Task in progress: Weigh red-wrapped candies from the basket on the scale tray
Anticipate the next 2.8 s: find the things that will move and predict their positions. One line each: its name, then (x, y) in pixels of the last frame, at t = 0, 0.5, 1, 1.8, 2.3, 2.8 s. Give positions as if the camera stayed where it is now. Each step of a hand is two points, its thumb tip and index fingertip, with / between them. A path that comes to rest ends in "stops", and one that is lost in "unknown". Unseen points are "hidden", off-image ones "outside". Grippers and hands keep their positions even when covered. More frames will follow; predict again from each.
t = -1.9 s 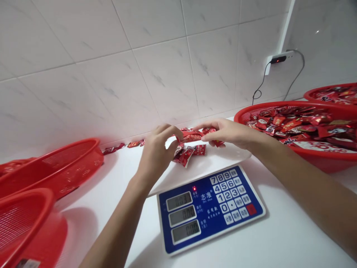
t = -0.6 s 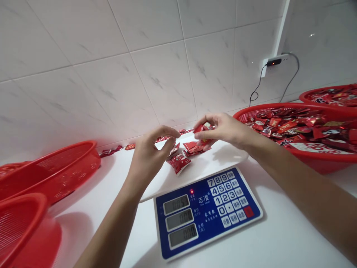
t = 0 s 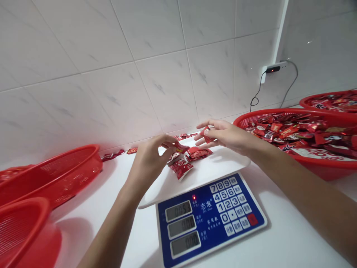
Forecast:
bunch of red-wrapped candies: (180, 164) (180, 164) (180, 164) (180, 164) (180, 164) (198, 160)
small red candy: (208, 136) (206, 133) (203, 133) (203, 167) (203, 167) hidden
left hand: (177, 146)/(179, 144) (177, 140)/(176, 140) (177, 140)/(177, 141) (177, 140)/(175, 140) (193, 151)/(181, 133) (211, 172)/(200, 144)
right hand: (203, 135)/(196, 131) (199, 128)/(196, 123) (198, 130)/(196, 128) (198, 132)/(195, 125) (206, 135)/(203, 126) (206, 160)/(200, 151)

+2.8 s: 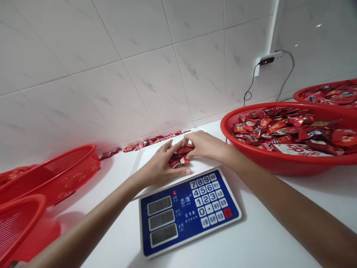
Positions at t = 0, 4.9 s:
left hand: (191, 170)/(185, 143) (161, 142)/(161, 129)
right hand: (188, 158)/(184, 150) (203, 117)/(202, 115)

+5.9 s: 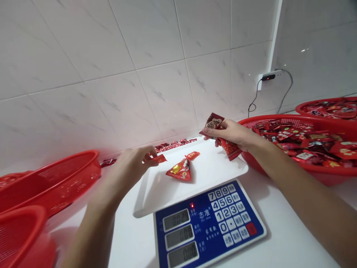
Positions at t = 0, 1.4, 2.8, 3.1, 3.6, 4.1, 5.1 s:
dark red candy packet: (213, 124) (197, 149) (193, 139) (190, 145) (180, 149) (183, 155) hidden
small orange-red candy: (158, 159) (174, 145) (171, 151) (177, 160) hidden hidden hidden
orange-red rectangular candy: (229, 148) (220, 160) (223, 159) (207, 145) (205, 147) (212, 138) (186, 146)
left hand: (159, 159)/(157, 161) (170, 150)/(168, 156) (169, 153)/(165, 162) (173, 153)/(171, 161) (185, 151)/(183, 157) (180, 152)/(178, 162) (184, 152)/(178, 166)
right hand: (198, 132)/(203, 135) (188, 143)/(189, 147) (189, 144)/(186, 140) (194, 156)/(189, 150) (187, 160)/(188, 154) (194, 149)/(196, 143) (186, 165)/(181, 157)

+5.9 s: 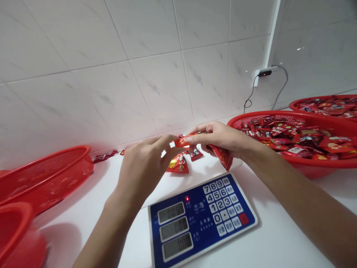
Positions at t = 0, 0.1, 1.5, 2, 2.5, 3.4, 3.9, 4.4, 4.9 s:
orange-red rectangular candy: (184, 141) (188, 140) (191, 159) stops
red candy packet with black character: (223, 157) (223, 158) (214, 146) (183, 133) (182, 137) (178, 140) (181, 144) (185, 151) (185, 151)
maroon candy packet: hidden hidden hidden (215, 153) (217, 154) (218, 156) (219, 157) stops
left hand: (180, 144)/(177, 143) (183, 144)/(180, 144) (193, 151)/(185, 154) (183, 144)/(182, 150) (181, 145)/(177, 154) (180, 145)/(174, 143) (179, 151)/(171, 141) (174, 176)/(172, 163) (173, 170)/(172, 164)
right hand: (184, 142)/(186, 146) (183, 144)/(184, 144) (192, 114)/(193, 115) (177, 129)/(180, 134) (179, 138)/(186, 141) (187, 142)/(186, 135) (190, 142)/(192, 134) (190, 141)/(190, 137) (187, 142)/(188, 138)

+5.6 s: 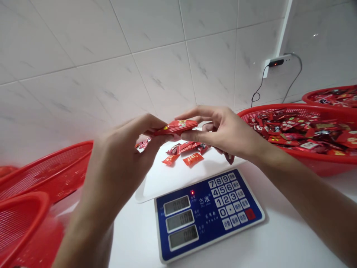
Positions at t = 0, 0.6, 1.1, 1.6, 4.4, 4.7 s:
triangular red and yellow candy packet: (176, 127) (179, 130) (162, 121) (172, 132) hidden hidden
maroon candy packet: (227, 156) (228, 154) (193, 147) (187, 156) stops
left hand: (165, 132)/(166, 133) (166, 134)/(169, 135) (157, 130)/(160, 130) (168, 133)/(170, 134) unknown
right hand: (178, 137)/(173, 123) (176, 137)/(177, 129) (191, 140)/(185, 126) (183, 115)/(170, 110) (188, 143)/(186, 145) (200, 135)/(190, 124)

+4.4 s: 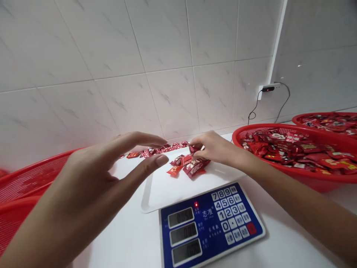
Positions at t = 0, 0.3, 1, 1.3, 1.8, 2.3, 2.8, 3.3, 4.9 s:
maroon candy packet: (195, 167) (195, 167) (195, 167) (195, 167) (194, 164) (180, 149) (197, 157) (121, 164) hidden
right hand: (194, 156)/(192, 158) (208, 150)/(199, 140) (217, 150)/(209, 141) (215, 148)/(209, 140) (204, 163)/(198, 164) (218, 142)/(213, 138) (217, 151)/(207, 144) (211, 157)/(203, 151) unknown

